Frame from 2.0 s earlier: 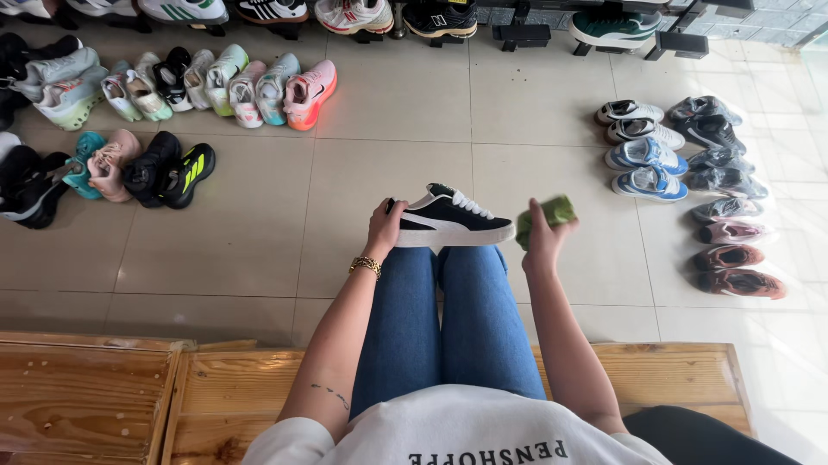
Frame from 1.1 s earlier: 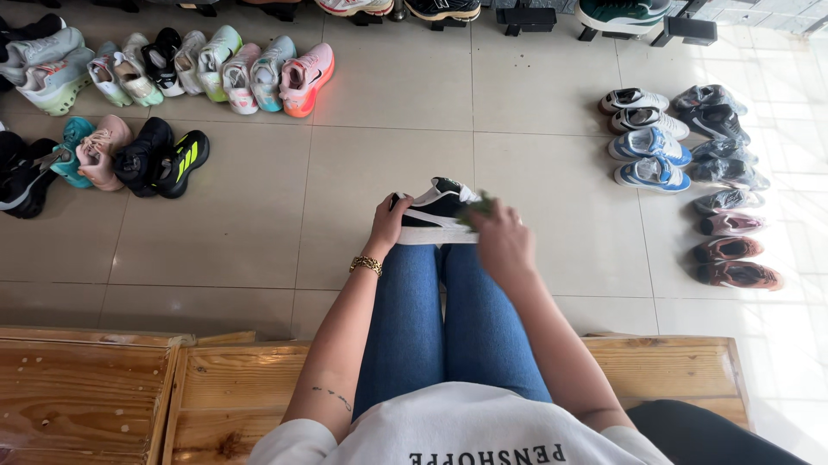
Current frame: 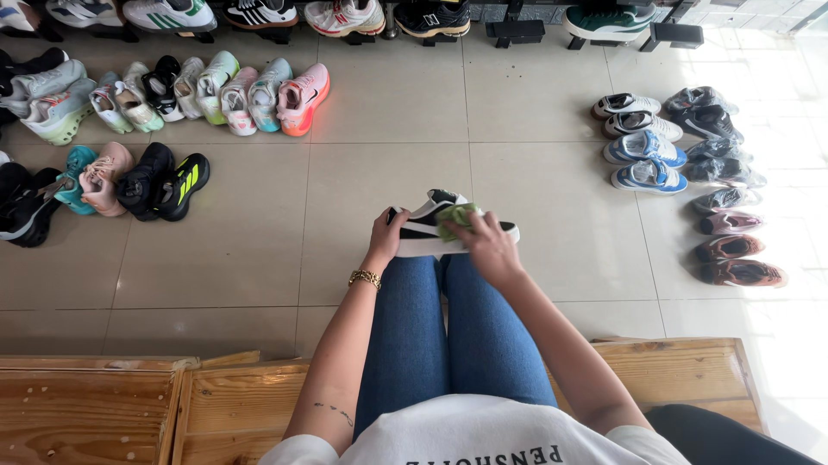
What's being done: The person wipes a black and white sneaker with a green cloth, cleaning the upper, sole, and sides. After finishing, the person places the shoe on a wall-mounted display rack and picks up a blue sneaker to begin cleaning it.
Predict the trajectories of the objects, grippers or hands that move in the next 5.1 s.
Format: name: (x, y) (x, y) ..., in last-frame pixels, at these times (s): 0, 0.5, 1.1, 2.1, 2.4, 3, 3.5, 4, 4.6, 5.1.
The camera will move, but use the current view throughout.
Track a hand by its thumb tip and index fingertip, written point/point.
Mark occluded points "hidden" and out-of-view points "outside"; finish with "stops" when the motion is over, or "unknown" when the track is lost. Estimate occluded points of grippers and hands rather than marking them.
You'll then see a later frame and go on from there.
green cloth: (457, 221) (422, 218) (518, 220) (523, 219) (505, 219) (486, 223) (471, 209) (477, 225) (413, 238) (483, 223)
left hand: (416, 209)/(417, 213) (411, 210)/(403, 203) (413, 207)/(416, 209) (417, 209)/(416, 209) (417, 219)/(420, 214) (417, 226)/(419, 218) (420, 230)/(419, 218) (417, 213)/(416, 214) (412, 202)/(418, 222) (415, 207)/(410, 212)
right hand: (468, 248)/(447, 229) (433, 248)/(414, 233) (533, 253)/(512, 236) (529, 236)/(509, 221) (516, 238)/(496, 228) (500, 242)/(470, 231) (478, 229)/(456, 208) (490, 248)/(467, 238) (418, 262)/(414, 264) (498, 249)/(479, 240)

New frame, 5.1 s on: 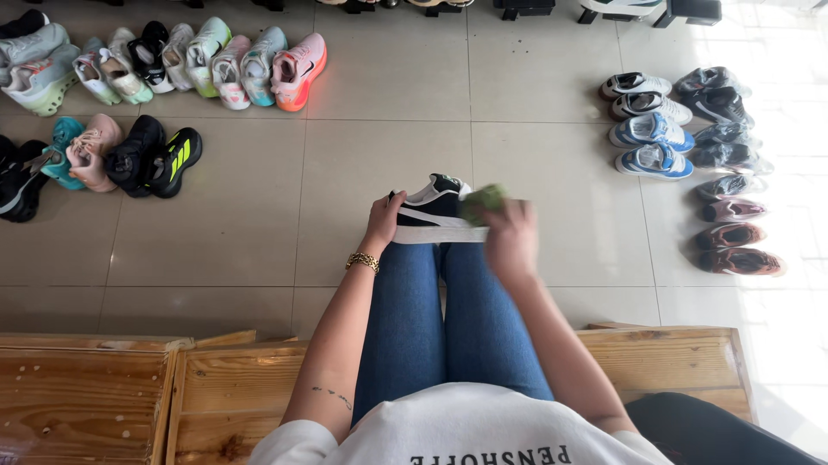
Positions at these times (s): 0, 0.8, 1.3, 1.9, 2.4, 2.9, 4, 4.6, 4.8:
black and white sneaker: (448, 214) (454, 222) (447, 220) (449, 213) (451, 208) (456, 195) (461, 207) (458, 197) (456, 193)
green cloth: (483, 204) (511, 185) (510, 202) (458, 227) (459, 210) (499, 170) (518, 163) (515, 192) (529, 197)
left hand: (412, 186)/(408, 191) (417, 201)/(419, 191) (417, 202)/(421, 207) (414, 199)/(420, 204) (446, 201)/(429, 197) (476, 191)/(455, 195) (486, 247)/(476, 185) (483, 236)/(475, 171) (479, 232)/(467, 166)
right hand: (498, 231)/(477, 221) (520, 204)/(507, 197) (519, 226)/(512, 224) (462, 250)/(452, 249) (466, 246)/(454, 210) (462, 221)/(490, 166) (525, 195)/(507, 170) (527, 220)/(500, 201) (528, 213)/(515, 193)

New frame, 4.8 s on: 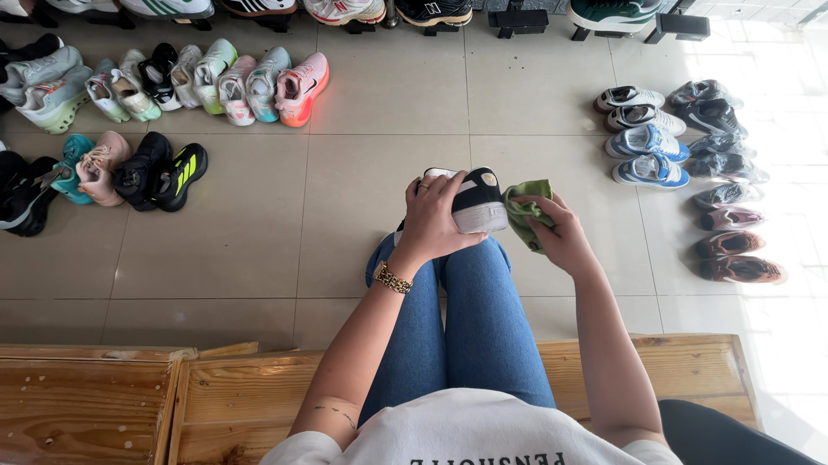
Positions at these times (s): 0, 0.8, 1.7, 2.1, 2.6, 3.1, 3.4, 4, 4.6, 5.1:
black and white sneaker: (457, 207) (472, 223) (462, 230) (463, 229) (466, 233) (461, 230) (467, 228) (465, 229) stops
green cloth: (528, 209) (539, 220) (464, 214) (529, 230) (398, 233) (494, 224) (535, 253) (541, 236) (471, 209) (528, 208)
left hand: (480, 244)/(467, 181) (446, 260)/(432, 213) (443, 246)/(425, 228) (442, 245)/(425, 228) (432, 250)/(395, 192) (437, 237)/(393, 187) (437, 237)/(396, 187) (436, 241)/(401, 194) (437, 247)/(403, 195) (436, 252)/(406, 199)
right hand: (527, 225)/(514, 205) (527, 214)/(534, 210) (470, 237)/(452, 232) (536, 248)/(518, 231) (406, 253)/(394, 248) (502, 243)/(484, 245) (546, 266)/(529, 256) (548, 244)/(528, 235) (474, 233)/(454, 231) (541, 232)/(521, 218)

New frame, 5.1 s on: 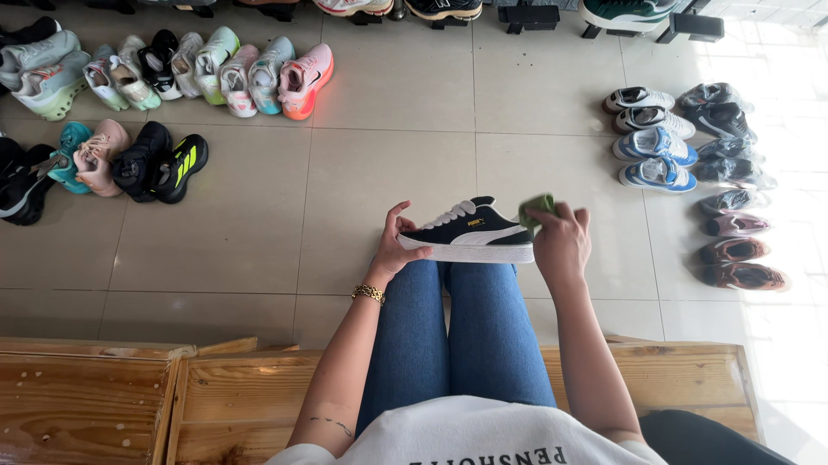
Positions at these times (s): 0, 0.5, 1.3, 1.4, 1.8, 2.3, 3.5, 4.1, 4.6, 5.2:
green cloth: (536, 212) (509, 216) (409, 228) (412, 230) (528, 238) (472, 205) (487, 188) (501, 242) (567, 239) (434, 241)
left hand: (441, 255)/(412, 199) (445, 258)/(431, 223) (437, 259)/(395, 193) (433, 260)/(390, 191) (439, 250)/(397, 190) (439, 275)/(414, 200) (444, 269)/(427, 210) (445, 266)/(436, 226) (445, 253)/(438, 224) (429, 222)/(435, 220)
right hand: (549, 236)/(529, 221) (522, 241)/(495, 227) (417, 245)/(402, 234) (423, 249)/(409, 240) (535, 255)/(515, 252) (492, 220)/(470, 219) (500, 211)/(478, 197) (495, 259)/(489, 254) (566, 261)/(564, 234) (434, 260)/(430, 263)

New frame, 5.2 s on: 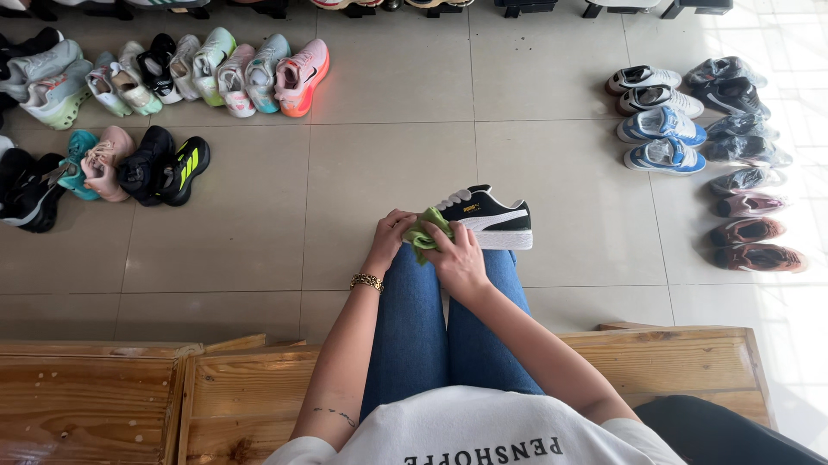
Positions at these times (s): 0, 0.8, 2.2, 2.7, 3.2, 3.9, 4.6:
black and white sneaker: (471, 223) (470, 225) (458, 218) (457, 213) (471, 209) (475, 212) (477, 221)
green cloth: (427, 232) (563, 247) (404, 216) (500, 201) (418, 193) (488, 213) (447, 202)
left hand: (422, 213)/(429, 211) (422, 222)/(429, 209) (394, 207)/(411, 220) (397, 207)/(411, 228) (406, 194)/(416, 216) (420, 198)/(424, 228) (415, 195)/(425, 228)
right hand: (427, 251)/(423, 254) (556, 261)/(557, 247) (390, 229)/(393, 214) (488, 203)/(502, 196) (430, 215)/(424, 181) (498, 234)/(475, 217) (460, 226)/(434, 215)

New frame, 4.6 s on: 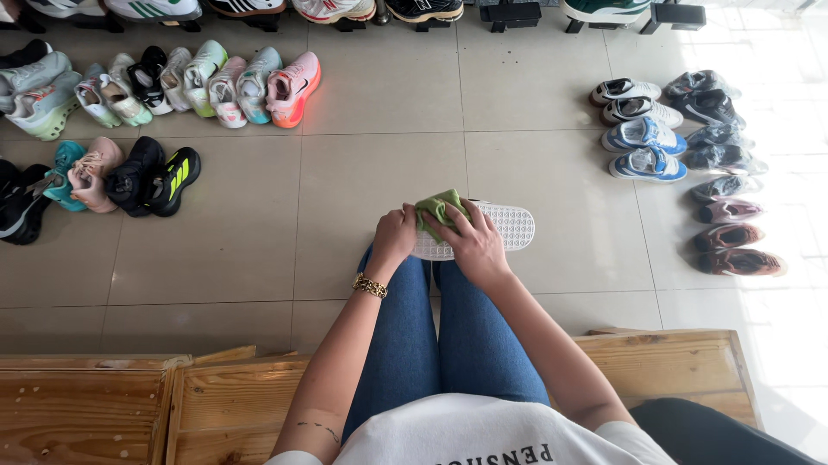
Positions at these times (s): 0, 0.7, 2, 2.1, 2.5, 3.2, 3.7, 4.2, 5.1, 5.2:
black and white sneaker: (470, 230) (472, 223) (471, 228) (468, 227) (473, 223) (478, 200) (476, 209) (472, 214) (455, 211) (454, 214)
green cloth: (440, 212) (525, 215) (443, 250) (452, 250) (535, 225) (500, 138) (506, 155) (509, 247) (494, 260) (508, 235)
left hand: (408, 205)/(419, 238) (406, 212)/(414, 242) (447, 224)/(426, 232) (442, 234)/(422, 234) (448, 232)/(430, 232) (486, 260)/(467, 250) (461, 205)/(437, 152) (472, 168)/(478, 159) (453, 201)/(434, 168) (451, 236)/(430, 174)
right hand: (453, 235)/(427, 225) (535, 240)/(517, 222) (456, 277)/(440, 277) (466, 276)/(452, 280) (539, 255)/(528, 228) (478, 172)/(500, 154) (503, 173)/(504, 168) (496, 256)/(497, 257) (507, 276)/(486, 258) (522, 251)/(516, 232)

